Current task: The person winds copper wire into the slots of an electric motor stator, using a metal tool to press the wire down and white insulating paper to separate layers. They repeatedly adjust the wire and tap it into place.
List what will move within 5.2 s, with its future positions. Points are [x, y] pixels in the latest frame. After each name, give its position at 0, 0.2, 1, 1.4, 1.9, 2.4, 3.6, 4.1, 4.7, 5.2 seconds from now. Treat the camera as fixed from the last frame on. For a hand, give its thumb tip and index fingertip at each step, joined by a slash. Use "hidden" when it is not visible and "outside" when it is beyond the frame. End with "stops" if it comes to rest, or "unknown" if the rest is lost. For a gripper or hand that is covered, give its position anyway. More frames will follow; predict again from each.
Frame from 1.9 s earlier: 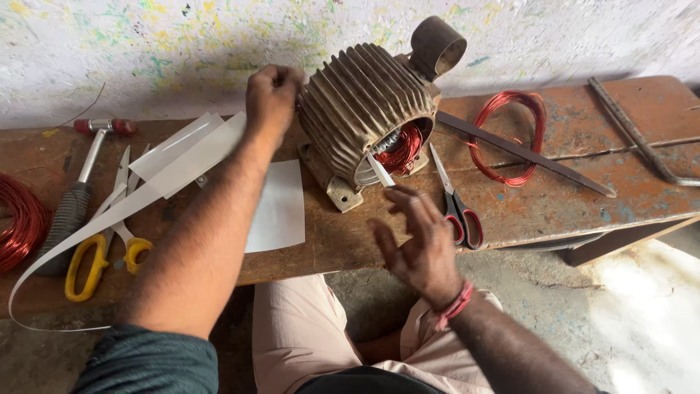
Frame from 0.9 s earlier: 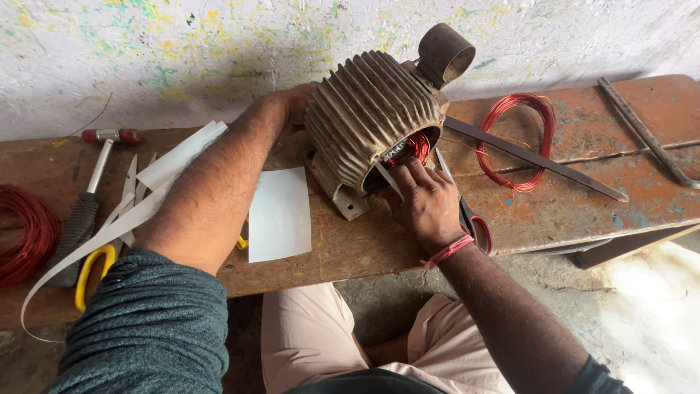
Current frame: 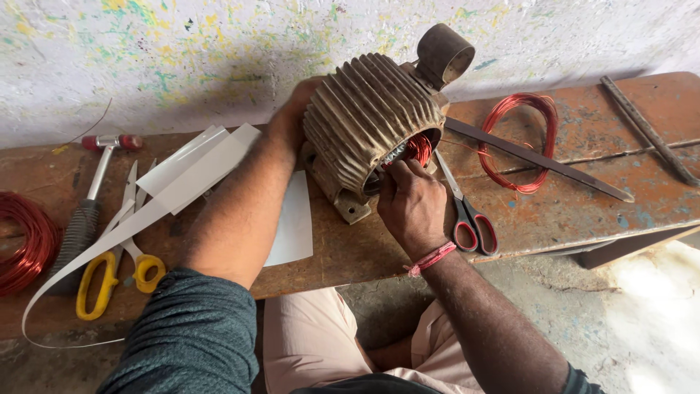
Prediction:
ribbed metal motor stator housing: [374, 120] [377, 119] [380, 123] [376, 123] [378, 129] [378, 129] [361, 121] stops
narrow folded white insulating paper strip: [384, 172] hidden hidden hidden [399, 202] [396, 196] [378, 163] [386, 170] [386, 179] [386, 177]
left hand: [342, 82]/[350, 91] [353, 72]/[360, 80] [371, 75]/[379, 85] [357, 74]/[364, 84] [385, 226]/[393, 190] [373, 209]/[384, 161] [334, 71]/[346, 75] [341, 93]/[338, 113] [324, 123]/[319, 133] [339, 92]/[348, 112]
right hand: [385, 175]/[389, 174] [383, 169]/[386, 171] [390, 176]/[395, 174] [388, 178]/[393, 174] [398, 206]/[397, 175] [398, 196]/[397, 172] [378, 178]/[384, 173] stops

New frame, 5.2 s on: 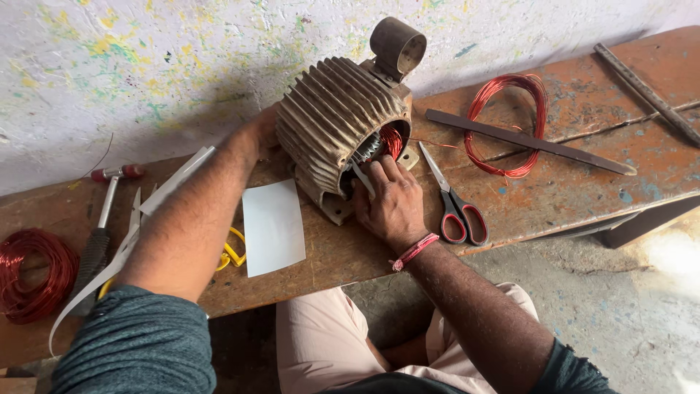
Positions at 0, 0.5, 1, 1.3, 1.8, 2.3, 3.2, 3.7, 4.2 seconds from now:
narrow folded white insulating paper strip: [362, 177] [367, 176] [363, 169] [364, 172] [366, 178] [371, 181] [360, 166] [356, 164] [365, 177]
left hand: [314, 101]/[328, 118] [316, 93]/[339, 105] [301, 103]/[322, 107] [297, 105]/[319, 106] [334, 200]/[328, 193] [361, 215]/[353, 200] [281, 87]/[287, 85] [312, 87]/[317, 87] [278, 68]/[278, 70]
right hand: [358, 184]/[368, 176] [356, 183]/[366, 170] [366, 171]/[369, 171] [356, 179]/[359, 165] [366, 202]/[367, 165] [382, 189]/[374, 168] [363, 173]/[369, 172] [363, 175]/[365, 172] [365, 204]/[367, 165]

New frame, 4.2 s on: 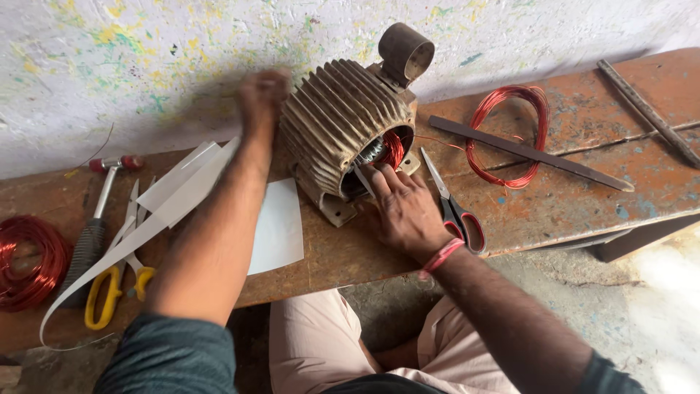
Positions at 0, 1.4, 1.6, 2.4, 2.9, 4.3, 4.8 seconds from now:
ribbed metal motor stator housing: [347, 125] [347, 125] [350, 119] [351, 124] [350, 123] [366, 128] [366, 128]
long flat dark metal file: [530, 153] [530, 153] [530, 153] [530, 153] [530, 153] [486, 137] [589, 228]
red copper stator winding bundle: [392, 151] [392, 151] [396, 139] [395, 148] [372, 176] [372, 176] [354, 193]
left hand: [282, 65]/[282, 67] [275, 101]/[281, 105] [300, 84]/[311, 83] [312, 75]/[323, 86] [291, 121]/[288, 123] [400, 235]/[392, 226] [390, 187]/[391, 191]
right hand: [362, 206]/[367, 167] [368, 191]/[373, 170] [358, 163]/[365, 164] [367, 179]/[363, 170] [342, 233]/[367, 192] [496, 186]/[522, 176] [519, 198]/[520, 196]

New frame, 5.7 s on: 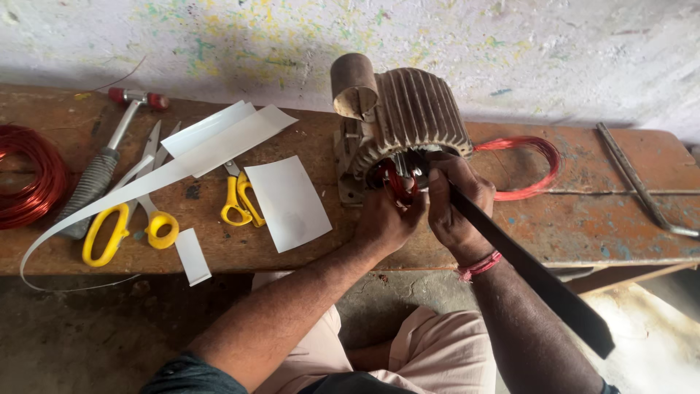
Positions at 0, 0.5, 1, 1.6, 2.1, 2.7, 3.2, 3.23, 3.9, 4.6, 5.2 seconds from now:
long flat dark metal file: [503, 243] [462, 261] [435, 265] [469, 230] [425, 239] [500, 237] [496, 228] [495, 228] [470, 256] [418, 251] [431, 256]
left hand: [424, 194]/[416, 188] [428, 195]/[416, 152] [422, 203]/[416, 159] [423, 199]/[409, 165] [422, 206]/[418, 177] [420, 193]/[405, 177] [416, 198]/[414, 198] [417, 198]/[415, 198] [423, 206]/[409, 182] [417, 207]/[413, 202] [414, 206]/[410, 193]
right hand: [438, 167]/[433, 165] [425, 181]/[420, 179] [417, 199]/[415, 190] [430, 177]/[418, 181] [424, 215]/[414, 214] [484, 201]/[459, 198] [445, 164]/[428, 171] [442, 166]/[425, 172] [454, 223]/[436, 220] [382, 196]/[387, 196] [396, 204]/[398, 206]

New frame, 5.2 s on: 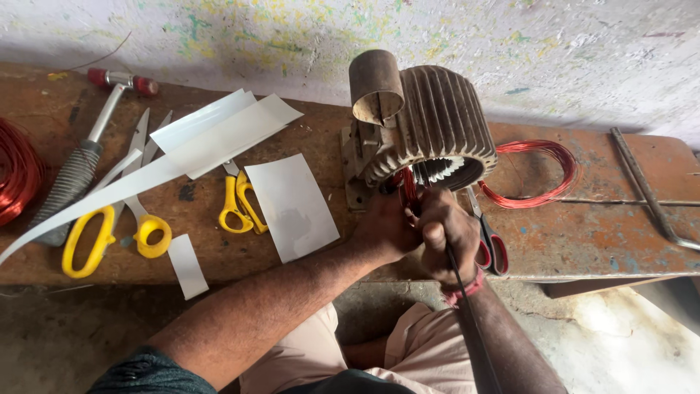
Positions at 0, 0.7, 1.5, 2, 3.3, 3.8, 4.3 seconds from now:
long flat dark metal file: [459, 285] [463, 286] [546, 165] [528, 188] stops
red copper stator winding bundle: [407, 186] [415, 191] [413, 190] [412, 194] [445, 198] hidden hidden
left hand: [433, 220]/[429, 205] [441, 222]/[431, 215] [437, 211]/[432, 198] [435, 216]/[429, 207] [444, 246]/[441, 205] [442, 225]/[439, 209] [442, 237]/[445, 212]
right hand: [427, 227]/[423, 225] [445, 257]/[435, 248] [545, 203]/[562, 189] [446, 189]/[438, 200] [458, 218]/[456, 198] [430, 237]/[438, 201] [428, 224]/[436, 199]

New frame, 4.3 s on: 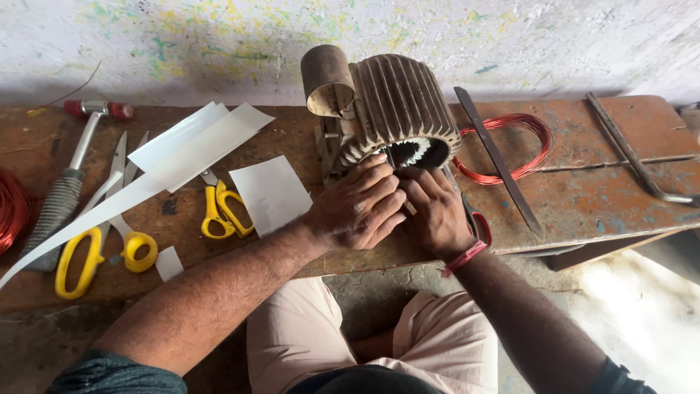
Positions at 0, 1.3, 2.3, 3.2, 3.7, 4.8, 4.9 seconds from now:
red copper stator winding bundle: hidden [376, 163] [374, 158] [384, 177] [382, 178] [404, 169] [407, 170]
left hand: [407, 218]/[405, 193] [399, 230]/[399, 216] [405, 261]/[399, 212] [391, 229]/[376, 205] [388, 218]/[375, 206] [395, 207]/[382, 195] [396, 209]/[379, 197]
right hand: [395, 207]/[396, 182] [399, 206]/[397, 183] [387, 226]/[403, 172] [403, 201]/[395, 172] [391, 199]/[397, 179] [407, 201]/[400, 184] [411, 208]/[400, 187]

